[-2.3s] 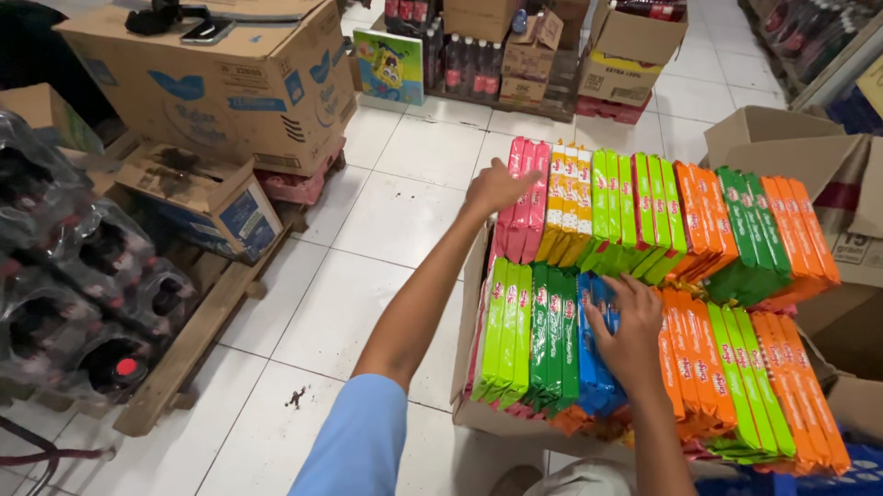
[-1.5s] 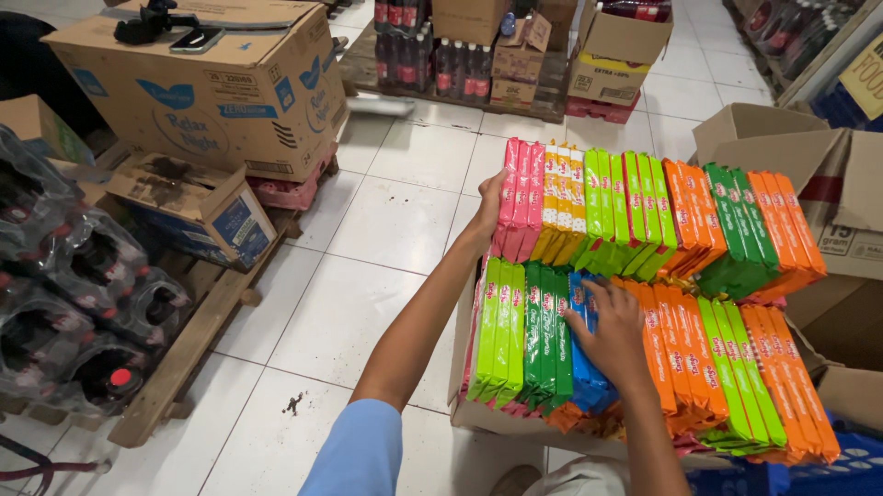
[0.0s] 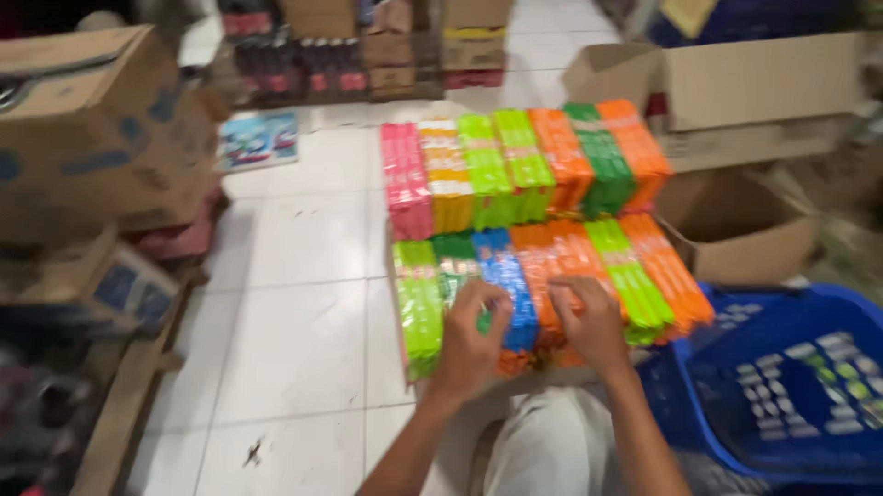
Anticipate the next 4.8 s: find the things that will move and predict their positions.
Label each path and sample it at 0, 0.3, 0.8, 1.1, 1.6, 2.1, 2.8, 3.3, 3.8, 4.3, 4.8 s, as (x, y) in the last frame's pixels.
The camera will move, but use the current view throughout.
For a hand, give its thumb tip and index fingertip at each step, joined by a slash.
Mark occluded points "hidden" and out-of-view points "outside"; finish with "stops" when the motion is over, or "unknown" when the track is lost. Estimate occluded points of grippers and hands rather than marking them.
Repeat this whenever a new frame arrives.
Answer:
bunch of yellow-and-white wafer packs: hidden hidden outside outside outside outside outside outside outside (652, 262) (587, 265)
left hand: (509, 300)/(508, 304) (766, 475)/(751, 463) outside outside outside outside outside outside (728, 453)/(730, 430) (640, 437)/(616, 418) (623, 428)/(602, 405)
right hand: (551, 292)/(548, 284) (768, 449)/(759, 443) outside outside outside outside outside outside outside (648, 274)/(704, 237) (561, 272)/(614, 231)

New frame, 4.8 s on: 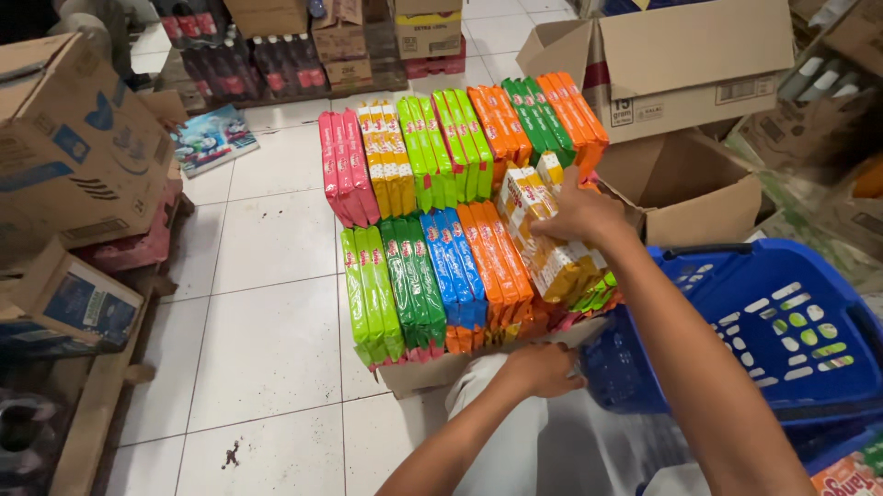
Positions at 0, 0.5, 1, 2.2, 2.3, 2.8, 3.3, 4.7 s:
bunch of yellow-and-white wafer packs: (549, 231) (547, 231) (641, 307) (518, 244) stops
orange Tango wafer pack: (851, 475) (851, 475) (851, 475) (851, 475) (851, 475) (851, 475) (851, 475) outside
left hand: (586, 380)/(569, 363) (590, 381)/(574, 369) (640, 484)/(624, 462) (765, 480)/(777, 456) (785, 490)/(804, 460) (800, 493)/(816, 463) (794, 488)/(810, 458) (797, 483)/(814, 455)
right hand: (516, 236)/(565, 193) (522, 231)/(561, 188) (622, 293)/(683, 265) outside outside outside outside outside

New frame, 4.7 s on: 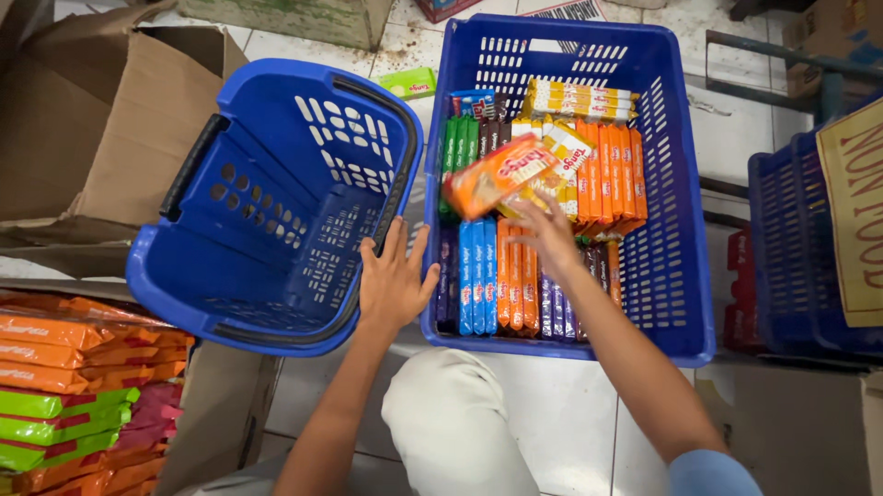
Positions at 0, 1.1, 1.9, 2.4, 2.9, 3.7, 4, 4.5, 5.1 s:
bunch of orange wafer packs: (517, 280) (585, 225) outside outside outside outside outside outside outside
orange Tango wafer pack: (499, 175) (495, 139) stops
left hand: (438, 263)/(427, 227) (385, 312)/(384, 293) outside outside outside outside outside outside outside
right hand: (518, 203)/(531, 194) (575, 226)/(571, 179) outside outside outside outside outside outside outside

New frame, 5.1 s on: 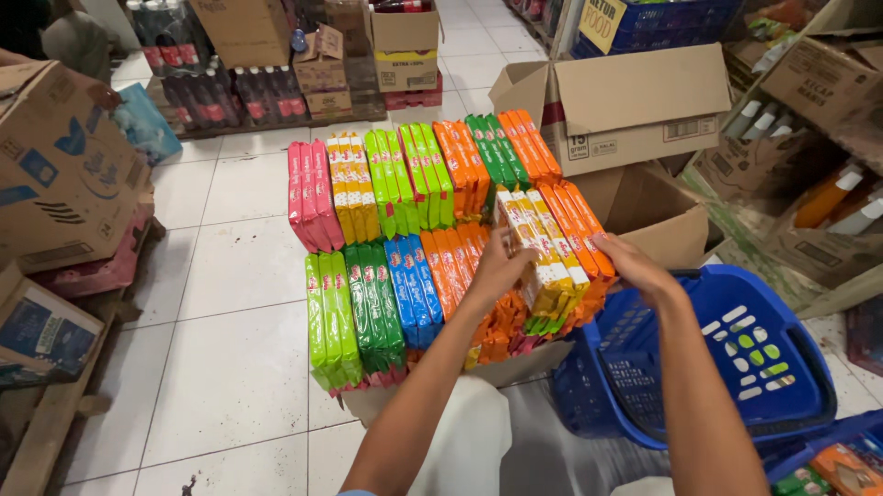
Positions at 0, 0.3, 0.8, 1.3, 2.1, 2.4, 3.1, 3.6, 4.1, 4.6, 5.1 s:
bunch of blue wafer packs: outside outside outside outside outside outside outside outside (656, 422) (495, 249) (497, 254)
left hand: (541, 257)/(513, 231) (577, 301)/(518, 231) (569, 303)/(518, 234) (567, 302)/(518, 236) (728, 490)/(725, 491) outside outside/(802, 474) (754, 495)/(742, 481) (538, 368)/(545, 362) (447, 294)/(439, 286) (468, 286)/(464, 269)
right hand: (589, 230)/(587, 234) (599, 218)/(599, 236) (600, 218)/(601, 242) (602, 210)/(599, 239) (827, 443)/(807, 424) outside outside outside unknown

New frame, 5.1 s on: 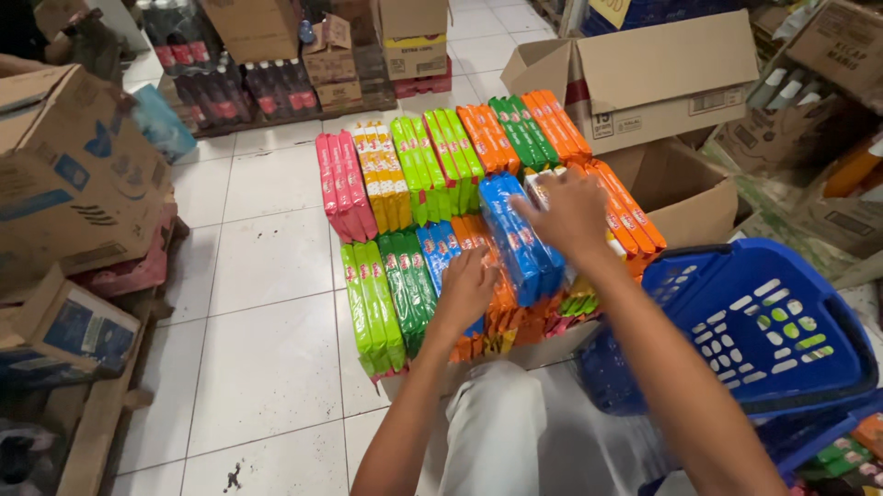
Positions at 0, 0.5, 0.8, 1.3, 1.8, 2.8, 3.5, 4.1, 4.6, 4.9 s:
bunch of blue wafer packs: (520, 237) (521, 241) (523, 235) (528, 236) (524, 235) (500, 281) stops
left hand: (494, 270)/(488, 253) (544, 308)/(507, 253) (538, 296)/(509, 246) (589, 322)/(524, 243) (574, 294)/(530, 244) (624, 362)/(615, 340) (801, 492)/(820, 455) (787, 480)/(815, 451) stops
right hand: (518, 203)/(545, 187) (669, 239)/(657, 232) (658, 236)/(629, 243) (661, 238)/(630, 243) (661, 239)/(635, 242) (750, 292)/(721, 279) outside outside outside outside

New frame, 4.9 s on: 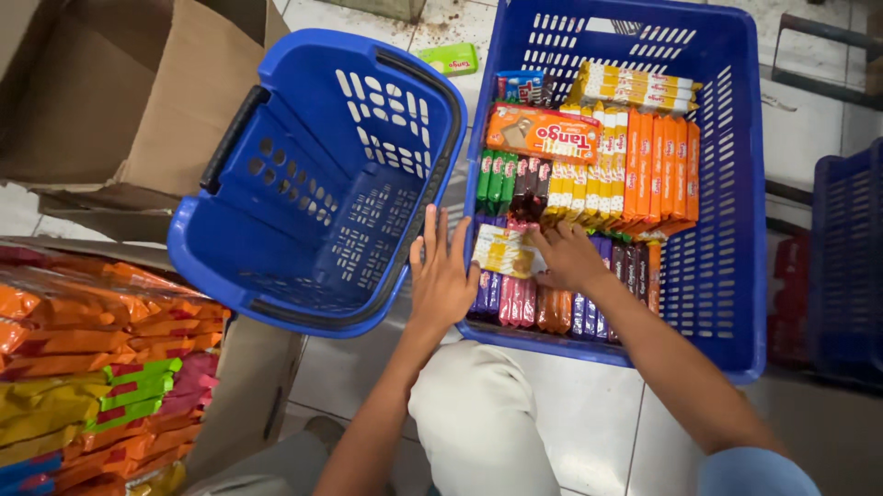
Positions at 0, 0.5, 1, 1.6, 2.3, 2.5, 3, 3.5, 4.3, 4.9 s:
orange Tango wafer pack: (542, 134) (536, 131) (538, 256) (537, 263) (537, 263) (537, 263) (537, 263) (537, 263) (536, 257) (535, 252)
blue Tango wafer pack: (520, 88) (520, 88) (520, 88) (520, 88) (536, 74) (590, 38) (561, 235) (545, 250) (535, 280) (529, 271)
right hand: (536, 279)/(534, 232) (537, 173)/(548, 111) (555, 291)/(547, 238) (554, 167)/(557, 161) (545, 88)/(538, 81) (598, 63)/(593, 56) (604, 239)/(623, 224) (555, 249)/(547, 217) (517, 289)/(532, 253) (531, 285)/(517, 231)

